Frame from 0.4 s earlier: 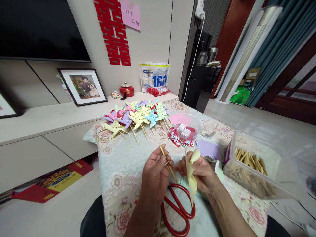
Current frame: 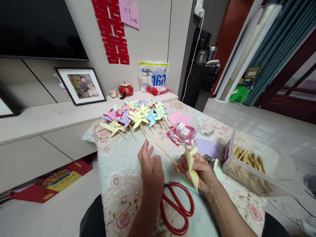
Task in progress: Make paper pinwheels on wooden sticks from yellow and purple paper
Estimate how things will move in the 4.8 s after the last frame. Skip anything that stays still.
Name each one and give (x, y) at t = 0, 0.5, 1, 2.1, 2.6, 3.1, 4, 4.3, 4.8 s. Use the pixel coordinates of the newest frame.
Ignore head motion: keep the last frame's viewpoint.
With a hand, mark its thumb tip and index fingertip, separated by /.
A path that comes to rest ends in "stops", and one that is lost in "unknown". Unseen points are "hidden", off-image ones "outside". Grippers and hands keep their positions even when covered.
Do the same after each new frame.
yellow paper pinwheel head: (191, 165) (212, 153) (206, 153) (189, 171) (191, 169) (193, 168) (191, 168) (191, 168) (195, 173)
wooden stick: (169, 156) (177, 158) (175, 160) (180, 161) (180, 160) (182, 160) (181, 160) (181, 160) hidden
left hand: (160, 153)/(152, 140) (175, 161)/(180, 153) (178, 160)/(178, 152) (178, 164)/(184, 160) (179, 164)/(185, 160) (175, 165)/(185, 159) (176, 164)/(185, 159) (173, 166)/(184, 159) (171, 175)/(185, 162)
right hand: (191, 165)/(189, 164) (207, 156)/(205, 155) (202, 156)/(200, 156) (192, 164)/(184, 163) (191, 161)/(185, 163) (190, 161)/(186, 163) (190, 161)/(184, 163) (191, 161)/(185, 163) (193, 165)/(186, 163)

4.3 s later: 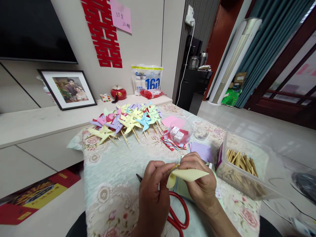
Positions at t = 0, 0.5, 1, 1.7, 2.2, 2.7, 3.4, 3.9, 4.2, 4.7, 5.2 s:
yellow paper pinwheel head: (184, 176) (187, 182) (189, 180) (187, 176) (189, 181) (180, 178) (183, 180) (184, 182) (183, 181) (184, 179) (184, 176)
wooden stick: (174, 167) hidden hidden (178, 168) (180, 170) (171, 166) (174, 168) (175, 168) (175, 168) (176, 168) (178, 170)
left hand: (166, 175)/(176, 167) (163, 185)/(177, 170) (166, 183)/(178, 170) (163, 185)/(175, 168) (165, 185)/(177, 169) (162, 173)/(172, 166) (168, 177)/(177, 169) (167, 182)/(180, 169) (168, 181)/(179, 169) (168, 179)/(180, 169) (163, 187)/(179, 169)
right hand: (184, 169)/(178, 171) (186, 173)/(179, 171) (189, 173)/(182, 169) (181, 170)/(184, 170) (181, 170)/(184, 176) (179, 176)/(181, 182) (180, 172)/(180, 173) (182, 173)/(180, 175) (180, 174)/(180, 175) (180, 170)/(180, 174) (180, 171)/(180, 166)

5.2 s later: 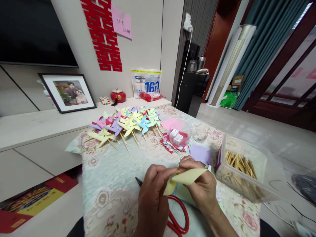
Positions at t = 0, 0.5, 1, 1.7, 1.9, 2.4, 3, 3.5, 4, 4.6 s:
yellow paper pinwheel head: (183, 178) (186, 182) (187, 183) (188, 185) (187, 184) (168, 164) (163, 160) (163, 161) (172, 168) (173, 169)
wooden stick: (177, 172) hidden hidden hidden hidden hidden (164, 191) (164, 191) (166, 195) (167, 196)
left hand: (162, 190)/(178, 171) (162, 194)/(177, 173) (161, 188)/(175, 174) (162, 187)/(176, 174) (163, 186)/(177, 174) (169, 173)/(169, 178) (170, 171)/(165, 167) (171, 172)/(167, 168) (178, 178)/(175, 178) (178, 181)/(174, 181)
right hand: (179, 174)/(179, 169) (181, 175)/(178, 175) (183, 175)/(180, 176) (180, 177)/(180, 177) (181, 173)/(180, 176) (182, 166)/(185, 148) (172, 168)/(172, 159) (174, 167)/(172, 160) (183, 162)/(177, 153) (184, 162)/(177, 161)

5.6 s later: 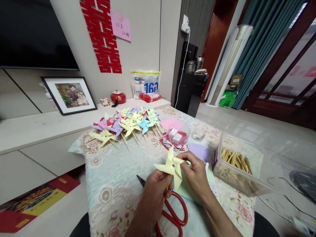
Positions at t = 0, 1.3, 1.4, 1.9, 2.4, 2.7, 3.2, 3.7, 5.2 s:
yellow paper pinwheel head: (172, 165) (170, 165) (171, 166) (174, 168) (166, 161) (162, 159) (163, 160) (142, 152) (110, 138)
wooden stick: (165, 191) hidden hidden hidden (163, 189) (162, 184) (164, 186) (152, 171) (119, 149)
left hand: (177, 176)/(173, 175) (168, 172)/(170, 176) (167, 173)/(169, 180) (169, 175)/(172, 183) (170, 170)/(169, 172) (168, 167)/(166, 165) (172, 171)/(169, 167) (153, 160)/(151, 161) (152, 166)/(151, 157)
right hand: (182, 161)/(177, 161) (177, 162)/(175, 158) (175, 162)/(174, 161) (174, 161)/(176, 169) (181, 160)/(179, 157) (177, 163)/(175, 162) (170, 167)/(167, 162) (163, 172)/(161, 178) (122, 156)/(123, 159)

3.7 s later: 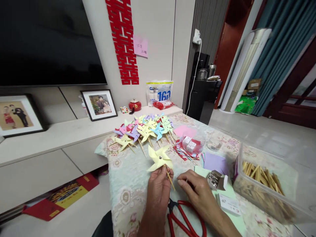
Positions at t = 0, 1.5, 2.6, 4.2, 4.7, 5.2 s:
yellow paper pinwheel head: (160, 158) (130, 142) (125, 144) (127, 142) stops
wooden stick: (169, 178) (138, 153) (134, 154) stops
left hand: (169, 166)/(167, 167) (169, 172)/(168, 164) (170, 171)/(169, 162) (168, 169)/(164, 159) (160, 163)/(159, 155) (161, 172)/(165, 165)
right hand: (180, 180)/(177, 185) (140, 160)/(141, 163) (139, 157)/(140, 162) (136, 159)/(139, 156) (136, 155)/(139, 158) (167, 149)/(167, 154)

